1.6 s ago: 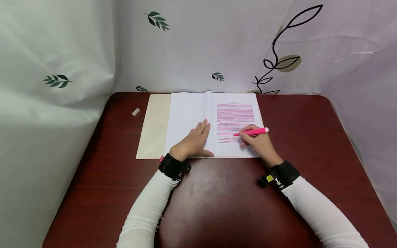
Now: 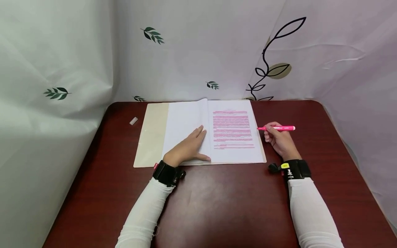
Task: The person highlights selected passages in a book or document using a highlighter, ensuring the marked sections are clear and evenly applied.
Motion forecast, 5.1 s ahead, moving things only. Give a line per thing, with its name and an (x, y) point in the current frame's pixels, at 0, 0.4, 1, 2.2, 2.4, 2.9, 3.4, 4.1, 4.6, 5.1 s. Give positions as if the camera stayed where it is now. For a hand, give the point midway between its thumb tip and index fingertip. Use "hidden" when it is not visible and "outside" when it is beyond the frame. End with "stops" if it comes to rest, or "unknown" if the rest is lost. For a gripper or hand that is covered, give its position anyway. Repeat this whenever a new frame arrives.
pink highlighter: (277, 128) (277, 128) (276, 128) (276, 128) (276, 128) (276, 128) (276, 128) (276, 129) (276, 128) (273, 119)
clear highlighter cap: (133, 121) (133, 121) (133, 121) (133, 121) (133, 121) (135, 120) (141, 118) (150, 114) (175, 112) (194, 110)
left hand: (205, 145) (199, 136) (179, 122) (128, 119) (128, 120) (129, 121) (130, 122) (148, 113) (172, 111) (191, 109)
right hand: (266, 127) (265, 127) (265, 127) (265, 126) (264, 126) (265, 126) (265, 126) (265, 127) (265, 125) (261, 116)

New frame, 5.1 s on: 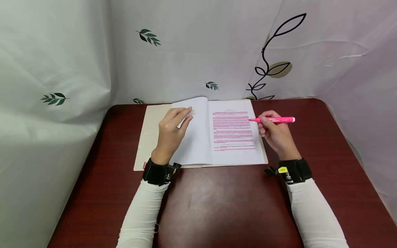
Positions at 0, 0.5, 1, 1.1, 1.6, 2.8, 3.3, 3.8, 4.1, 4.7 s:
pink highlighter: (273, 120) (262, 112) (253, 117) (252, 118) (249, 120) (246, 121) (243, 116) (243, 112) (252, 109) (290, 102)
clear highlighter cap: (190, 114) (209, 115) (220, 120) (222, 121) (225, 124) (225, 127) (223, 124) (223, 125) (228, 124) (270, 117)
left hand: (189, 111) (206, 113) (218, 120) (219, 121) (221, 123) (222, 125) (222, 124) (223, 125) (220, 124) (186, 123)
right hand: (261, 117) (247, 110) (237, 117) (235, 118) (232, 121) (227, 123) (232, 119) (231, 115) (242, 110) (281, 105)

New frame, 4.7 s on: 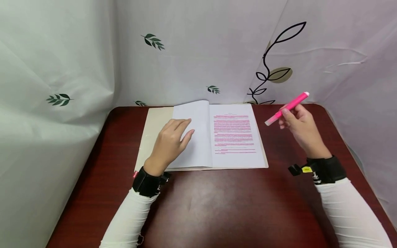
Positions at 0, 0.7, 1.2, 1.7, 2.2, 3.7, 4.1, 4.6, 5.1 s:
pink highlighter: (290, 106) (298, 112) (294, 124) (289, 127) stops
clear highlighter cap: (270, 121) (292, 129) (293, 138) (291, 140) (292, 141) hidden hidden hidden hidden
left hand: (189, 125) (160, 132) (147, 133) (142, 140) (139, 143) (139, 144) (139, 144) (137, 142) (133, 136)
right hand: (282, 109) (293, 116) (292, 126) (288, 131) (287, 130) (270, 118) (265, 123) stops

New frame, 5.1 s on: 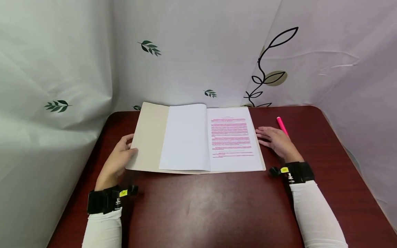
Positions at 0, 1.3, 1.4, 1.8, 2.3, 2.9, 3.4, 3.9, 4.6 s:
beige folder with printed pages: (200, 139) (201, 137) (201, 137) (201, 136) (203, 135) (206, 136) (213, 135) (218, 134) (219, 133)
left hand: (131, 140) (141, 137) (141, 137) (142, 136) (155, 138) (169, 136) (184, 137) (197, 140) (227, 147)
right hand: (260, 127) (254, 133) (254, 133) (251, 134) (250, 132) (248, 132) (248, 131) stops

